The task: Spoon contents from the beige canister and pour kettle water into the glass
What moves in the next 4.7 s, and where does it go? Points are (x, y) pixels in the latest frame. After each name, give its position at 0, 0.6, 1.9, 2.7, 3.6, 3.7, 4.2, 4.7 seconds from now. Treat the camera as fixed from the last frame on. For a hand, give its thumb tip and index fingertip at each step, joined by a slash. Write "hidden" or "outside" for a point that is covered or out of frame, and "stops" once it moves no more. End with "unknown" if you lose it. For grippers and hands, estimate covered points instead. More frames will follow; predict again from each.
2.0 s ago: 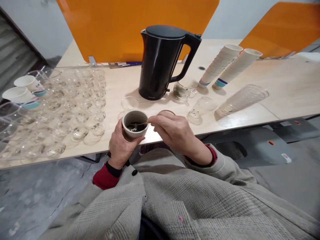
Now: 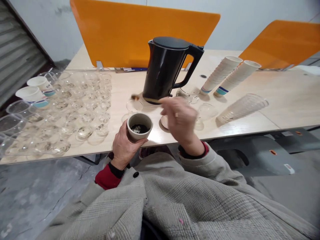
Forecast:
beige canister: (139, 128) (138, 128) (137, 127) (134, 132) (153, 115) (155, 102) (132, 89) (132, 95)
round wooden lid: (165, 123) (165, 123) (165, 121) (135, 125) (161, 106) (164, 91) (132, 78) (130, 86)
long gold spoon: (151, 100) (188, 84) (201, 91) stops
left hand: (146, 139)/(128, 119) (144, 137)/(127, 119) (144, 137)/(127, 118) (146, 136)/(128, 118) (143, 141)/(137, 129) (142, 141)/(139, 134) stops
right hand: (168, 106)/(158, 105) (210, 91)/(200, 88) (158, 124)/(164, 112) (128, 131)/(126, 115) (149, 114)/(149, 93) (153, 100)/(154, 77) (125, 84)/(127, 71) (125, 95)/(124, 82)

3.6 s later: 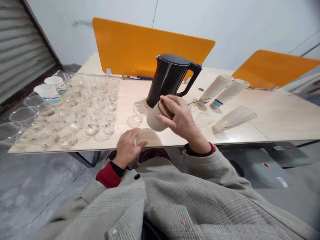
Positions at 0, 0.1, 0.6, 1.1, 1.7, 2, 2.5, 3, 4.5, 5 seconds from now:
beige canister: (158, 117) (161, 106) (138, 94) (137, 99) stops
round wooden lid: (166, 109) (170, 96) (140, 84) (138, 91) stops
black electric kettle: (167, 78) (167, 78) (167, 78) (167, 78) (167, 78) (167, 78) (167, 78) (167, 78) hidden (189, 100)
clear plastic cup: (139, 113) (139, 113) (139, 113) (139, 113) (139, 113) (141, 115) (144, 117) (144, 118) (140, 121) (143, 120)
left hand: (146, 141)/(141, 130) (145, 142)/(143, 135) (145, 143)/(145, 136) (146, 143)/(145, 136) (141, 126)/(129, 111) (142, 125)/(133, 111) (144, 128)/(137, 114) (143, 128)/(137, 114) (141, 127)/(132, 113) (163, 143)/(161, 127)
right hand: (155, 116)/(156, 97) (160, 103)/(161, 84) (133, 89)/(136, 78) (132, 99)/(132, 88) (158, 98)/(147, 100) (157, 106)/(142, 107) (162, 110)/(146, 111) (159, 113)/(145, 112) unknown

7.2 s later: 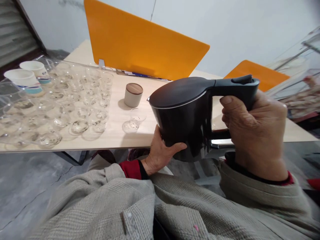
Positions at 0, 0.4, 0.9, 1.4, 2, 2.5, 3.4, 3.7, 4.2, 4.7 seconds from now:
black electric kettle: (183, 119) (181, 118) (180, 118) (179, 118) (178, 118) (178, 118) (184, 115) (188, 112) (171, 95) (164, 86)
left hand: (191, 143)/(170, 124) (188, 142)/(169, 123) (186, 142)/(169, 123) (186, 142)/(169, 123) (185, 141)/(168, 124) (185, 142)/(168, 123) (189, 141)/(168, 120) (184, 136)/(160, 111) (167, 148)/(157, 121) (156, 150)/(151, 126)
right hand: (220, 97)/(225, 108) (215, 96)/(222, 108) (211, 96)/(221, 106) (210, 96)/(220, 107) (209, 96)/(219, 107) (210, 95)/(221, 108) (229, 97)/(230, 112) (236, 100)/(230, 116) (207, 86)/(194, 93) (192, 72)/(186, 78)

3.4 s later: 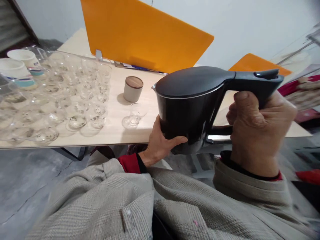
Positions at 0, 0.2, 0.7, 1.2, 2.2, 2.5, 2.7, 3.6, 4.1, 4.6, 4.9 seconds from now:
black electric kettle: (186, 110) (190, 108) (173, 89) (165, 80) (168, 77) stops
left hand: (191, 137)/(169, 115) (186, 132)/(161, 106) (168, 144)/(159, 117) (157, 146)/(152, 122) (128, 118)/(124, 104) (125, 121)/(124, 110) (126, 121)/(124, 111) (129, 121)/(123, 111) stops
right hand: (237, 91)/(236, 107) (245, 94)/(235, 111) (211, 80)/(196, 88) (195, 64)/(188, 71) (149, 115)/(149, 107) (144, 119)/(146, 109) (142, 121)/(146, 111) (143, 124)/(145, 113) unknown

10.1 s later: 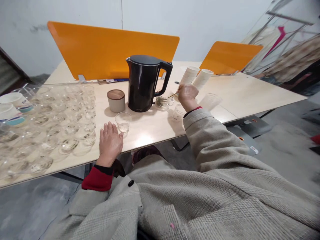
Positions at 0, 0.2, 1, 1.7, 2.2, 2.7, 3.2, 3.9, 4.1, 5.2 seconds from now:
long gold spoon: hidden (173, 95) (187, 88) (131, 117) (131, 115) (133, 113) (151, 106) (170, 98) stops

